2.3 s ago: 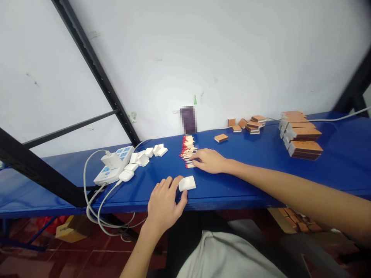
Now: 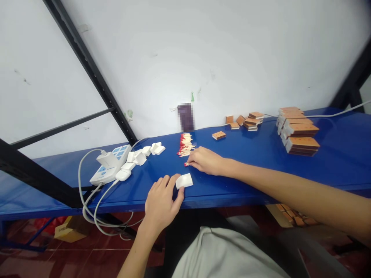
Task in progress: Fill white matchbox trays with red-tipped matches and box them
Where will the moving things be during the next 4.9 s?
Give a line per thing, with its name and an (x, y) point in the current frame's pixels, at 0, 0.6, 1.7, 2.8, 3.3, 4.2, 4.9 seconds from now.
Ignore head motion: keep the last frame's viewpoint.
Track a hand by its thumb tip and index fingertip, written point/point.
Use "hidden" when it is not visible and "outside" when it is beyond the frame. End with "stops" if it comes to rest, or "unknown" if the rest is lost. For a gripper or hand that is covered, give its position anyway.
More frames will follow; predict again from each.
bunch of red-tipped matches: (188, 164) (190, 161) (191, 161) (181, 183) (181, 185) (182, 183) (182, 181)
red-tipped match: hidden hidden hidden hidden hidden (191, 164) (183, 163)
right hand: (190, 164)/(189, 166) (192, 160)/(190, 163) (193, 162)/(188, 163) (183, 185)/(177, 187) (184, 185)/(177, 188) (195, 163)/(196, 165) (187, 163)/(187, 164)

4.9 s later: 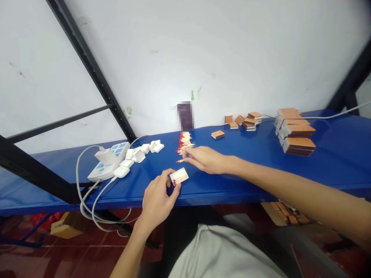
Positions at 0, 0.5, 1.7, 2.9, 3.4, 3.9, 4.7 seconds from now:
red-tipped match: (181, 161) (178, 176) hidden hidden hidden hidden hidden
right hand: (185, 161)/(186, 162) (181, 177)/(181, 177) (197, 150)/(196, 149) (190, 149)/(189, 149) (197, 145)/(195, 145) (194, 145)/(192, 146) (192, 144)/(194, 146)

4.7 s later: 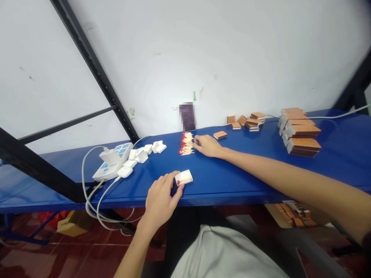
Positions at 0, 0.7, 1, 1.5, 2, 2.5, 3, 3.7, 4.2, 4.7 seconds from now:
right hand: (194, 145)/(197, 146) (192, 154)/(186, 153) (191, 153)/(188, 154) (189, 154)/(188, 154) (189, 156)/(185, 157) (190, 156)/(187, 158) (192, 152)/(191, 154) (191, 153)/(192, 155) (193, 154)/(193, 155) (197, 154)/(192, 156)

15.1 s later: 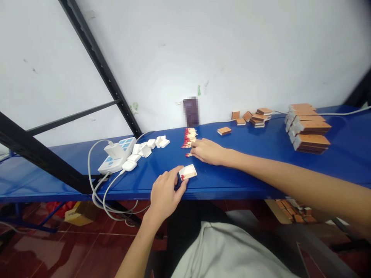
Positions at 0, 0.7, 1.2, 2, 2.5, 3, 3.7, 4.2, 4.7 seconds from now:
bunch of red-tipped matches: (190, 155) (190, 156) (189, 157) (190, 157) (190, 150) (183, 170) stops
red-tipped match: hidden hidden hidden (192, 161) (195, 160) hidden hidden (195, 160) (188, 154)
right hand: (192, 154)/(195, 155) (192, 155)/(195, 157) (193, 157)/(192, 155) (198, 156)/(192, 155) (195, 152)/(194, 151) (187, 171)/(186, 170) (185, 174)/(185, 171) (196, 157)/(193, 158) (193, 155)/(194, 157)

